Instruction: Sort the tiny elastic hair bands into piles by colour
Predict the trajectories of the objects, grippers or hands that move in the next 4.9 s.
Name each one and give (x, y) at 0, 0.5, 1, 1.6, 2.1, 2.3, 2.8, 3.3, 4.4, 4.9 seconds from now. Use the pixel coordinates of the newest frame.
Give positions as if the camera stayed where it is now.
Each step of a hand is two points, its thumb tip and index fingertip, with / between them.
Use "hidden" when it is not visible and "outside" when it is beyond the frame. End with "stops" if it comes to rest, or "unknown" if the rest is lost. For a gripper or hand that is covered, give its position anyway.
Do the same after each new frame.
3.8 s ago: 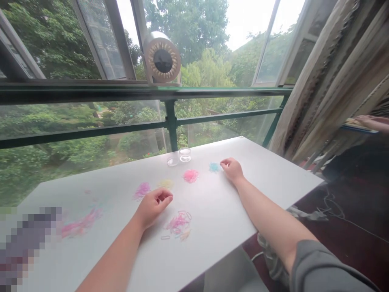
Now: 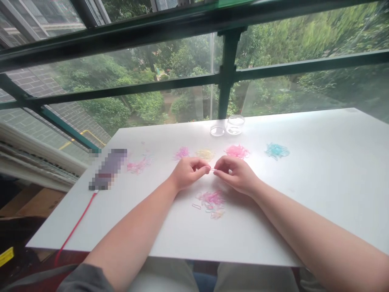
tiny purple elastic hair band: (212, 170) (212, 172) (213, 174) (216, 178) (215, 174) (216, 175) (214, 174) (214, 172) stops
left hand: (210, 170)/(209, 172) (211, 173)/(210, 175) (211, 175)/(209, 177) (214, 179)/(213, 178) (214, 177)/(212, 176) (213, 177)/(211, 178) (212, 177)/(211, 177) (211, 175)/(210, 174) (209, 175)/(208, 175) (205, 172)/(205, 173)
right hand: (216, 173)/(218, 173) (216, 172)/(217, 175) (216, 172)/(218, 176) (216, 177)/(219, 182) (218, 174)/(220, 178) (219, 172)/(222, 175) (217, 174)/(220, 178) (217, 172)/(219, 176) (217, 173)/(218, 176) (218, 170)/(220, 173)

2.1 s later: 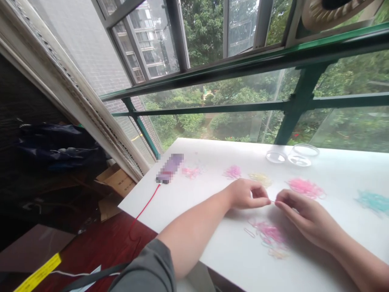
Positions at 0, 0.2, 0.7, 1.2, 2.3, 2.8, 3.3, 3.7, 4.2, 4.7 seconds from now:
tiny purple elastic hair band: (273, 202) (274, 203) (271, 201) (271, 200) (269, 200) (268, 197) (268, 200) (268, 202) (268, 199) (266, 193)
left hand: (272, 205)/(268, 203) (270, 205)/(267, 205) (268, 205)/(266, 204) (268, 201)/(265, 201) (266, 201)/(264, 201) (260, 197)/(259, 198) (264, 200)/(263, 200) (265, 202)/(263, 201) (260, 200)/(260, 201) (255, 191)/(254, 192)
right hand: (277, 204)/(279, 209) (279, 201)/(282, 206) (276, 203)/(278, 209) (276, 201)/(277, 206) (276, 202)/(277, 206) (278, 199)/(280, 204) (275, 203)/(276, 207) (274, 205)/(275, 207) (278, 201)/(280, 207) (279, 197)/(276, 200)

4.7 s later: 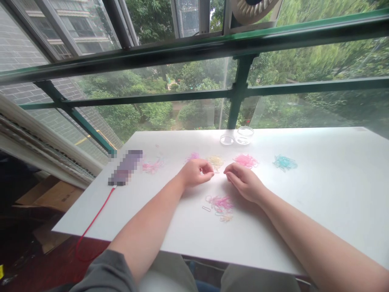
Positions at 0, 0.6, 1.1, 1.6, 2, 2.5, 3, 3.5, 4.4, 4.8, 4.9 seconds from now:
tiny purple elastic hair band: (219, 173) (190, 159) hidden hidden hidden hidden hidden hidden hidden hidden hidden
tiny pink elastic hair band: hidden hidden hidden (225, 195) (225, 190) (226, 187) (226, 185) (225, 182) (225, 182) (222, 184) (222, 183)
left hand: (211, 173)/(211, 174) (187, 160)/(190, 159) (186, 165)/(194, 155) (189, 161)/(194, 152) (209, 173)/(213, 171) (226, 195)/(222, 194) (223, 197)/(223, 196) (224, 185)/(224, 182) (222, 189)/(218, 188) (221, 186)/(219, 187) (221, 185)/(218, 186)
right hand: (228, 174)/(226, 177) (229, 175)/(228, 177) (233, 185)/(227, 184) (233, 196)/(229, 199) (231, 190)/(229, 192) (231, 188)/(230, 191) (232, 183)/(232, 187) (229, 181)/(229, 185) (231, 180)/(233, 184) (227, 186)/(227, 187) (227, 186)/(228, 187)

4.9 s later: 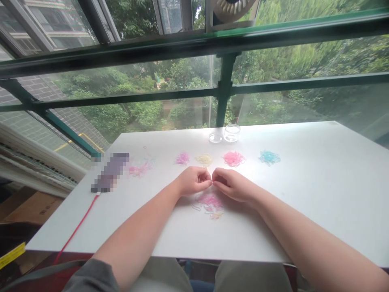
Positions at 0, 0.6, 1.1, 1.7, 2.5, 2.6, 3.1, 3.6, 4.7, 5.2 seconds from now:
tiny pink elastic hair band: (211, 182) (212, 179) (212, 181) (212, 177) (213, 172) (213, 173) stops
left hand: (210, 184)/(208, 185) (210, 182)/(209, 183) (212, 180)/(208, 182) (209, 172)/(202, 172) (211, 171)/(211, 172) (211, 171)/(211, 173) (212, 176)/(211, 177) (213, 177)/(209, 180) (211, 178)/(209, 180) (209, 175)/(208, 177)
right hand: (217, 184)/(217, 185) (217, 180)/(218, 183) (214, 183)/(218, 184) (216, 181)/(222, 181) (213, 175)/(218, 176) (214, 175)/(218, 177) (215, 175)/(219, 178) (217, 178)/(219, 178) stops

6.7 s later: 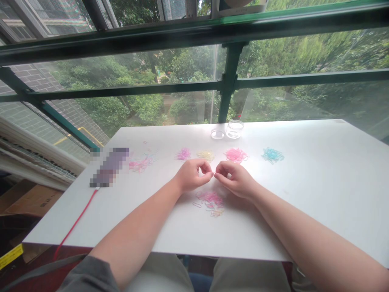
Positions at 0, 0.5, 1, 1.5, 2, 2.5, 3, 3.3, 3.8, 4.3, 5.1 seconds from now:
tiny pink elastic hair band: (214, 174) (215, 174) (216, 168) (215, 169) (215, 171) (242, 153) (244, 152) hidden hidden hidden hidden
left hand: (212, 174)/(210, 176) (213, 175)/(212, 173) (212, 169)/(210, 167) (212, 171)/(211, 169) (212, 174)/(212, 170) (211, 174)/(211, 172) (210, 174)/(211, 172) (211, 175)/(211, 173) (211, 175)/(212, 174) (211, 179)/(213, 178) (209, 185)/(212, 184)
right hand: (216, 176)/(220, 179) (218, 176)/(221, 177) (222, 170)/(222, 171) (221, 173)/(220, 173) (222, 170)/(221, 172) (247, 153)/(241, 152) (252, 154)/(243, 149) (253, 154)/(246, 143) (252, 151)/(252, 137) (257, 148)/(262, 132) (258, 147)/(259, 135)

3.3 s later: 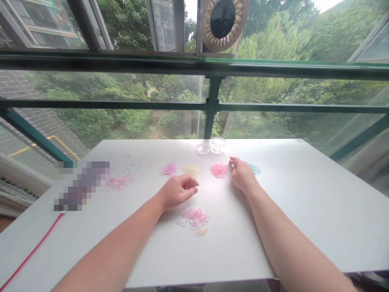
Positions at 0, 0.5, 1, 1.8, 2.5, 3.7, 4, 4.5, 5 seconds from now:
tiny pale pink elastic hair band: hidden hidden hidden hidden hidden (202, 209) (201, 204) (200, 201) (200, 199)
left hand: (196, 191)/(197, 189) (196, 191)/(197, 190) (196, 195)/(198, 194) (195, 201)/(198, 200) (195, 201)/(198, 200) (189, 201)/(196, 203) (197, 208)/(198, 208) (196, 205)/(196, 207) (195, 203)/(195, 204)
right hand: (235, 169)/(229, 158) (234, 166)/(234, 153) (238, 163)/(242, 149) (239, 162)/(239, 152) (239, 162)/(238, 155) (207, 212)/(206, 213) (205, 205)/(205, 208) (204, 202)/(202, 203) (205, 201)/(204, 203)

